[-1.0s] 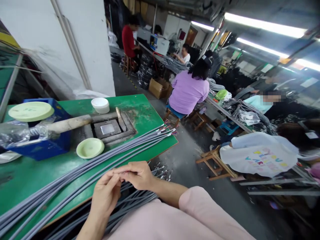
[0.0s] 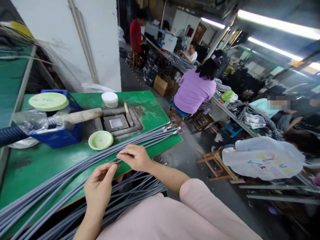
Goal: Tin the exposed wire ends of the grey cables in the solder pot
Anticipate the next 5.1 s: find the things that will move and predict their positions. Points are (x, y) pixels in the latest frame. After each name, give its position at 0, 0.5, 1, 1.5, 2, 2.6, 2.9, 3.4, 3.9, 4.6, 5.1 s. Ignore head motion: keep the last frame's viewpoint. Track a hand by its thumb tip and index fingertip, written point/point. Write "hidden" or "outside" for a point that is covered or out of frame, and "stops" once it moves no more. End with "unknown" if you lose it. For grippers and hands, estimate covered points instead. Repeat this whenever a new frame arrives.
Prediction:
grey cable with stripped wire ends: (120, 160) (137, 161) (136, 160) (141, 151) (141, 149) (139, 152) (137, 159) (136, 157) (141, 149) (141, 149) (127, 171)
left hand: (114, 165)/(112, 165) (112, 164)/(114, 165) (112, 165)/(114, 165) (113, 164)/(114, 165) (113, 164)/(114, 165) (113, 164)/(114, 165) (113, 164)/(114, 165) (113, 164)/(114, 165) (113, 164)/(114, 165) (113, 164)/(115, 164) (103, 165)/(105, 163)
right hand: (116, 155)/(116, 157) (102, 135)/(108, 138) (98, 139)/(103, 138) (122, 119)/(126, 122) (122, 119)/(125, 121) (111, 122)/(117, 126) (98, 138)/(103, 139) (100, 134)/(107, 135) (119, 120)/(123, 120) (119, 120)/(123, 122) (102, 153)/(113, 156)

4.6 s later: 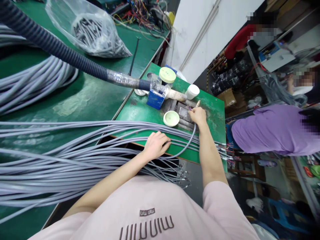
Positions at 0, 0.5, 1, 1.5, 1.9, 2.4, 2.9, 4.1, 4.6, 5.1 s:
grey cable with stripped wire ends: (187, 146) (185, 159) (178, 145) (176, 150) (176, 158) (174, 162) (173, 163) (196, 153) (182, 145) (177, 143)
left hand: (171, 142)/(169, 142) (171, 140)/(170, 138) (172, 137)/(170, 139) (175, 146)/(181, 147) (179, 152)/(179, 152) (181, 155)/(180, 156) (177, 154)/(176, 158) (166, 150)/(168, 144) (163, 148)/(166, 143) (163, 148)/(165, 144)
right hand: (190, 112)/(190, 115) (179, 132)/(181, 139) (173, 144)/(170, 146) (174, 149)/(171, 155) (176, 147)/(175, 141) (200, 139)/(198, 144) (174, 146)/(173, 144) (196, 121)/(191, 117) (176, 112)/(174, 111) (171, 113)/(169, 112)

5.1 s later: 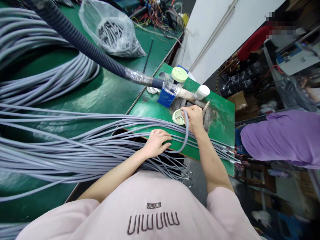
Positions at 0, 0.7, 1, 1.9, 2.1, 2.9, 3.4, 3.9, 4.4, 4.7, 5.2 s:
grey cable with stripped wire ends: (186, 141) (186, 133) (185, 130) (208, 155) (188, 148) (181, 160) (181, 161) (181, 162) (181, 163) (180, 162) (183, 157)
left hand: (171, 144)/(173, 140) (172, 143)/(173, 139) (172, 142)/(173, 139) (174, 141)/(174, 140) (183, 144)/(183, 147) (185, 152)/(185, 158) (186, 153)/(183, 162) (185, 152)/(182, 162) (187, 153)/(182, 164) (180, 147)/(178, 150) (182, 148)/(178, 148)
right hand: (181, 111)/(179, 110) (206, 102)/(202, 102) (203, 102)/(199, 102) (206, 129)/(201, 124) (193, 155)/(186, 153) (184, 169)/(176, 170) (184, 169)/(176, 169) (184, 169)/(177, 169) (179, 166)/(174, 172) (177, 166)/(173, 170) (179, 157)/(179, 153)

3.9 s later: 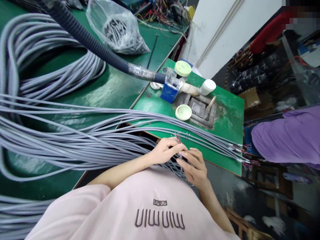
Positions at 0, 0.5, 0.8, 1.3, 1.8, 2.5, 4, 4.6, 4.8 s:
grey cable with stripped wire ends: (182, 155) (181, 157) (180, 156) (184, 151) (186, 146) (190, 156) (198, 153) (199, 144) (198, 141)
left hand: (185, 145)/(182, 156) (188, 147)/(183, 157) (181, 141)/(178, 144) (182, 141)/(179, 142) (183, 141)/(180, 142) (187, 140)/(183, 142) (195, 133)/(193, 135) (178, 133)/(178, 135) (178, 133)/(177, 135)
right hand: (185, 163)/(177, 162) (180, 160)/(175, 166) (178, 160)/(173, 164) (180, 151)/(180, 147) (183, 140)/(184, 144) (188, 135)/(188, 138) (200, 126)/(198, 128) (205, 109)/(203, 110) (202, 109)/(201, 109)

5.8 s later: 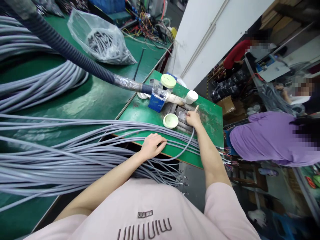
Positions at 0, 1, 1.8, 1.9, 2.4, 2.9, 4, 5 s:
grey cable with stripped wire ends: (186, 147) (190, 159) (190, 175) (190, 175) (190, 176) (190, 182) (191, 168) hidden
grey cable with stripped wire ends: hidden hidden hidden hidden hidden hidden (173, 145) (187, 149)
left hand: (166, 142)/(166, 143) (167, 142)/(166, 144) (166, 143)/(165, 144) (166, 143)/(165, 144) (166, 142)/(165, 143) (166, 142)/(165, 143) (165, 142)/(164, 143) (177, 149)/(177, 146)
right hand: (187, 117)/(186, 118) (193, 135)/(191, 123) (188, 152)/(183, 135) (188, 153)/(182, 136) (193, 158)/(183, 140) (188, 166)/(182, 146) (194, 151)/(188, 144) (218, 186)/(214, 186)

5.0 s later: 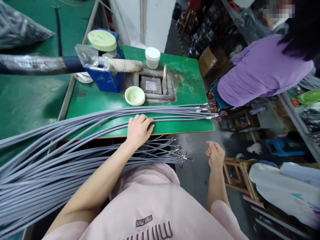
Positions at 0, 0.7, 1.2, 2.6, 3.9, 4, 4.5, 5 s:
grey cable with stripped wire ends: (165, 120) (183, 131) (159, 149) (165, 146) (159, 128) (162, 127) (165, 127) (170, 123)
left hand: (153, 124)/(153, 121) (162, 134)/(163, 133) (154, 139)/(156, 138) (151, 135)/(150, 137) (134, 121)/(135, 122) (131, 122)/(133, 123) (135, 124)/(137, 126) (135, 124)/(137, 126)
right hand: (208, 141)/(205, 143) (232, 119)/(226, 115) (163, 157)/(157, 154) (162, 147)/(157, 142) (137, 95)/(143, 102) (134, 91)/(141, 99) (132, 95)/(136, 99) (149, 80)/(153, 85)

